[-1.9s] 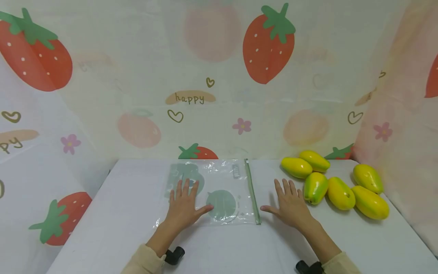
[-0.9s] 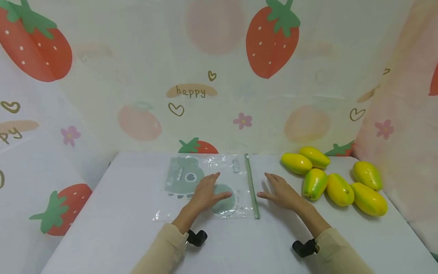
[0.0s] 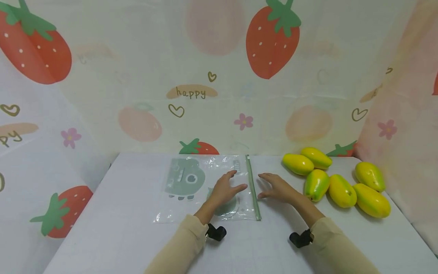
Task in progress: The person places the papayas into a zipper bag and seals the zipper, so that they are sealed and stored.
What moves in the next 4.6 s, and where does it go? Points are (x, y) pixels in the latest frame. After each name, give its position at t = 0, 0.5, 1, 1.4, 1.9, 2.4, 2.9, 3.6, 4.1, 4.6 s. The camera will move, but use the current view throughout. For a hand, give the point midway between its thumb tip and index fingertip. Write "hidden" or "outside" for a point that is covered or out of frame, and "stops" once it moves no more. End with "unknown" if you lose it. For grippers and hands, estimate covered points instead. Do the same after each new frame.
left hand: (237, 175) (244, 175) (246, 177) (247, 179) (243, 179) (243, 185) (241, 186) (241, 193) stops
right hand: (252, 182) (250, 183) (249, 183) (248, 185) (246, 186) (246, 186) (246, 186) (246, 185) (264, 172) (291, 168)

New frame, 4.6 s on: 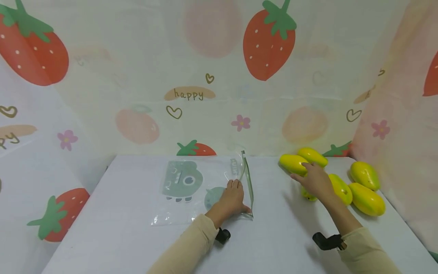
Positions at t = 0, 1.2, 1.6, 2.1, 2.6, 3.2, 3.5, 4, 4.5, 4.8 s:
yellow-green papaya: (309, 191) (312, 185) (311, 184) (311, 186) (311, 183) (301, 176) (292, 174) (276, 175) (261, 178) (256, 178)
right hand: (288, 168) (303, 177) (302, 177) (301, 175) (302, 173) (292, 167) (285, 165) (270, 165) (256, 168) (252, 169)

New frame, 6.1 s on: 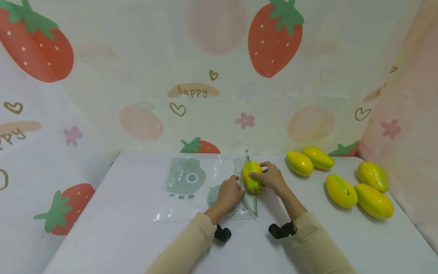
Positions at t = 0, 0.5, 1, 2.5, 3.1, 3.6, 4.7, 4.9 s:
yellow-green papaya: (253, 177) (253, 177) (253, 176) (226, 168) stops
right hand: (250, 167) (250, 168) (248, 166) (237, 170) (258, 160) (273, 154) (289, 159) (289, 159)

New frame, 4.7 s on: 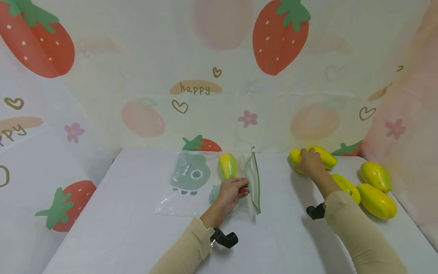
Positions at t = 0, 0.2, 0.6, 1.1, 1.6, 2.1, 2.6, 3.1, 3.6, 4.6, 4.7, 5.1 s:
yellow-green papaya: (300, 161) (300, 161) (301, 161) (300, 161) (296, 162) (294, 165) (287, 168) (279, 168) (272, 170) (248, 170) (247, 170) (236, 168)
right hand: (291, 158) (291, 158) (292, 158) (290, 157) (289, 160) (287, 162) (281, 163) (274, 163) (266, 165) (249, 167) (249, 168) (245, 168)

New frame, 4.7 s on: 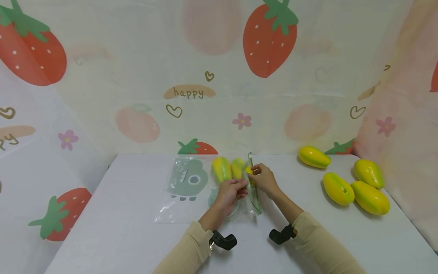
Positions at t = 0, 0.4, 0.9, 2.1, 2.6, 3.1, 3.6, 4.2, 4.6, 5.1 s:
yellow-green papaya: (243, 171) (232, 170) (228, 170) stops
right hand: (245, 170) (241, 170) (242, 170) (276, 166) (291, 163) (307, 167) (319, 174) (325, 182) stops

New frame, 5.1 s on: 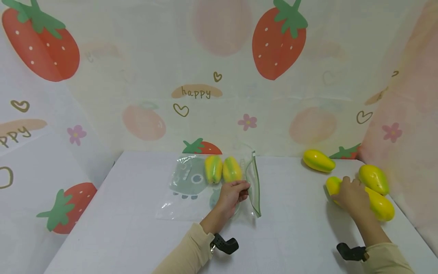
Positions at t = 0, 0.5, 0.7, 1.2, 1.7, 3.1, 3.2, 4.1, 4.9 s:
yellow-green papaya: (338, 193) (338, 192) (332, 190) (316, 185) (297, 179) (255, 176) (254, 176) (236, 172) (235, 172)
right hand: (328, 189) (327, 185) (322, 183) (306, 178) (289, 173) (253, 172) (252, 172) (245, 173) (256, 168)

